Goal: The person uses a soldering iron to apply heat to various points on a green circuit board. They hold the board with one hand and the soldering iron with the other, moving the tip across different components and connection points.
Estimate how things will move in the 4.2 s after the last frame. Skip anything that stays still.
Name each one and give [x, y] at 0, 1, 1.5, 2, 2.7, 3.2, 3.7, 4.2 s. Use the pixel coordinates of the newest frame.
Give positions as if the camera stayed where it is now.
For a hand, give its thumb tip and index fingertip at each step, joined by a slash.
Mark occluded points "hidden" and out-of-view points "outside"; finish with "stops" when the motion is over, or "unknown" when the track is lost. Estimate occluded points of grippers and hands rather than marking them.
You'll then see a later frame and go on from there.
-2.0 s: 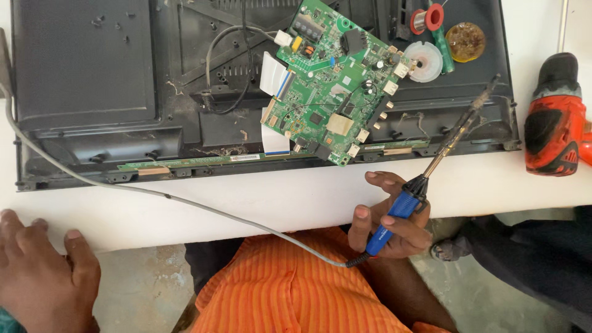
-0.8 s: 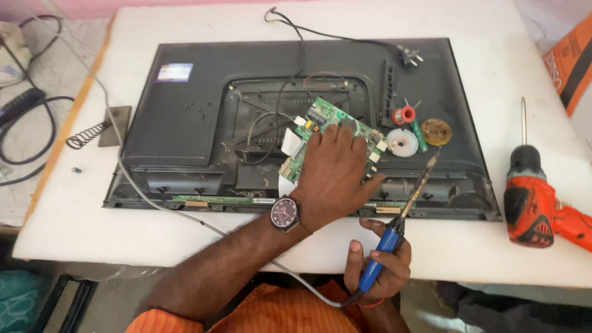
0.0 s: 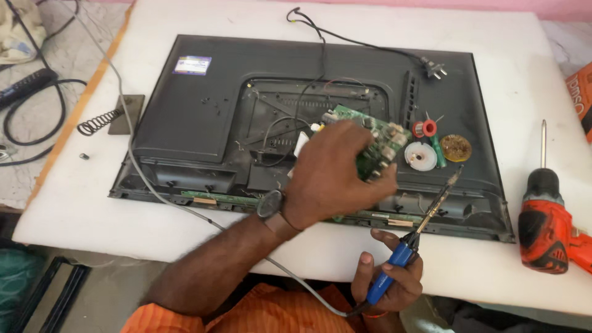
green circuit board: [363, 148] [261, 159] [263, 162] [262, 165] stops
blue-handled soldering iron: [410, 241] [309, 230] [310, 211] [300, 210] stops
left hand: [384, 171]/[362, 158] [202, 154]/[224, 132] [227, 152]/[234, 139] [220, 155]/[231, 140] [217, 157]/[227, 144] [211, 153]/[228, 147] [216, 156]/[232, 148] [217, 157]/[230, 148]
right hand: [369, 255]/[392, 265] [313, 283]/[334, 246] [329, 242]/[332, 224] [319, 239]/[321, 221] [320, 241]/[321, 220] [315, 244]/[316, 221] [315, 244]/[316, 221] [316, 239]/[317, 218]

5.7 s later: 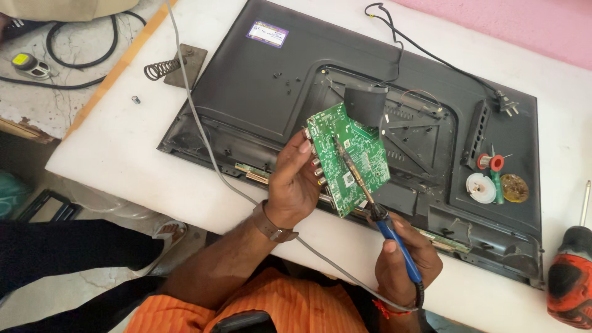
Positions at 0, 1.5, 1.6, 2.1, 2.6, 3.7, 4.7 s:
green circuit board: [347, 158] [348, 156] [348, 156] [348, 156] [350, 155] [348, 153] [378, 152]
blue-handled soldering iron: [378, 212] [380, 206] [380, 206] [376, 205] [380, 205] [387, 197] [415, 210]
left hand: [304, 142]/[323, 131] [316, 148]/[321, 137] [317, 147]/[322, 136] [315, 143]/[325, 136] [318, 145]/[322, 137] [315, 138]/[329, 130] [367, 148]/[363, 108]
right hand: [391, 242]/[399, 223] [397, 238]/[402, 217] [396, 236]/[402, 216] [388, 237]/[398, 219] [393, 236]/[401, 219] [396, 227]/[408, 209] [430, 246]/[435, 228]

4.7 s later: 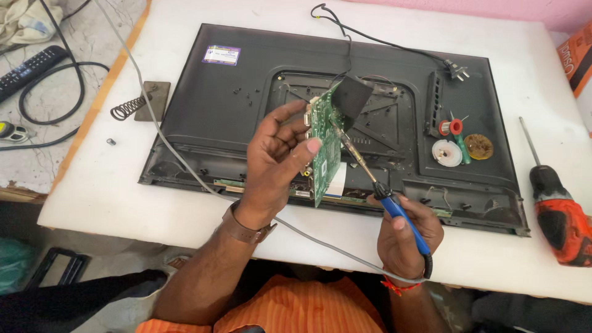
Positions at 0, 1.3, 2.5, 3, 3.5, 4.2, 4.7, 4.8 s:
blue-handled soldering iron: [382, 191] [369, 202] [364, 201] [360, 207] [360, 210] stops
left hand: [312, 143]/[304, 106] [301, 152]/[302, 123] [300, 154]/[300, 124] [297, 154]/[299, 126] [297, 156]/[300, 128] [296, 154]/[297, 125] stops
right hand: [402, 222]/[403, 203] [387, 233]/[391, 210] [379, 232]/[385, 211] [364, 236]/[377, 220] [362, 240]/[373, 227] [358, 240]/[368, 229] stops

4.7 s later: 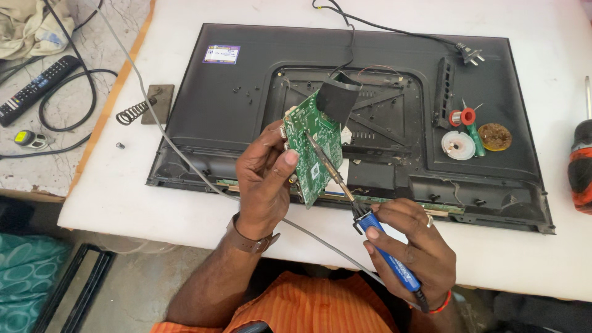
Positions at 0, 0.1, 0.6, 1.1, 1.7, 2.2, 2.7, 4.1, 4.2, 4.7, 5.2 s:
green circuit board: [313, 146] [312, 146] [311, 146] [311, 148] [311, 147] [310, 149] [309, 150] [304, 151] [303, 151] [300, 150] [298, 149]
blue-handled soldering iron: [361, 210] [359, 212] [353, 212] [355, 211] [364, 202] [364, 197] [359, 200] [338, 212] [335, 211] [327, 207] [322, 201]
left hand: [292, 156]/[292, 125] [291, 156]/[291, 124] [288, 154]/[287, 121] [288, 156]/[286, 125] [289, 156]/[287, 126] [286, 156]/[285, 127] [285, 156]/[283, 129] [276, 155]/[275, 131] [274, 154]/[273, 131] [270, 148]/[270, 128] [265, 146]/[267, 127]
right hand: [363, 241]/[370, 229] [363, 240]/[368, 231] [360, 241]/[357, 232] [356, 245]/[362, 230] [381, 237]/[385, 217] [388, 227]/[387, 203] [374, 231]/[379, 210] [350, 247]/[339, 231] [346, 248]/[337, 231] [341, 238]/[327, 227] [338, 234]/[322, 221]

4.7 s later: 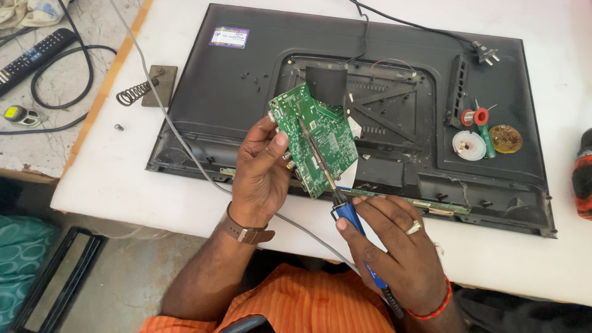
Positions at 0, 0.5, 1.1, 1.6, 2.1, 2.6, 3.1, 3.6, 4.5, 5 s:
green circuit board: [314, 139] [311, 138] [309, 135] [310, 119] [314, 120] [314, 122] [316, 120] [325, 113] [348, 115] [374, 117]
blue-handled soldering iron: [339, 199] [334, 192] [329, 185] [328, 157] [341, 157] [342, 159] [345, 158] [393, 154] [432, 128] [451, 131]
left hand: [283, 134]/[284, 114] [278, 132]/[279, 112] [273, 127]/[276, 109] [272, 98]/[287, 89] [283, 108]/[289, 85] [285, 100]/[286, 87] [287, 102]/[285, 87] [296, 98]/[305, 74] [341, 121]/[342, 77] [366, 117]/[364, 108]
right hand: [352, 231]/[340, 219] [349, 227]/[335, 213] [343, 222]/[326, 204] [339, 194]/[327, 175] [352, 192]/[346, 174] [355, 194]/[348, 177] [356, 194]/[352, 174] [408, 187]/[413, 168] [365, 179]/[416, 179] [382, 182]/[430, 185]

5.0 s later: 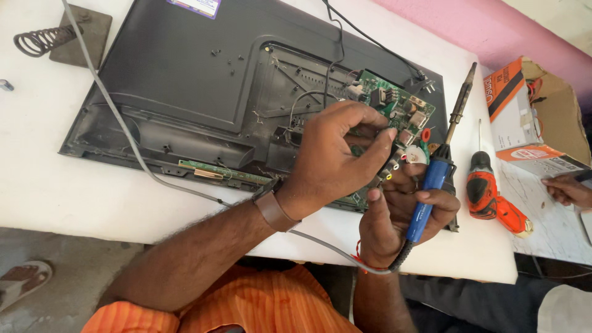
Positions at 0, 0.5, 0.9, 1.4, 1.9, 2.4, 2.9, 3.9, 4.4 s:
green circuit board: [384, 134] [375, 130] [370, 126] [347, 136] [292, 141] [282, 135] stops
blue-handled soldering iron: [441, 154] [438, 154] [427, 153] [402, 162] [349, 181] [345, 186] [332, 182] [327, 176] [325, 176]
left hand: [390, 136]/[384, 126] [380, 126]/[378, 122] [367, 127]/[367, 124] [329, 124]/[335, 118] [268, 121]/[276, 109] [253, 117]/[259, 110] stops
right hand: [375, 191]/[420, 197] [366, 191]/[417, 194] [352, 191]/[403, 191] [330, 192]/[377, 198] [331, 237]/[335, 215] [370, 216]/[364, 195] [355, 207]/[351, 189] [350, 203]/[348, 184] [347, 204]/[345, 183]

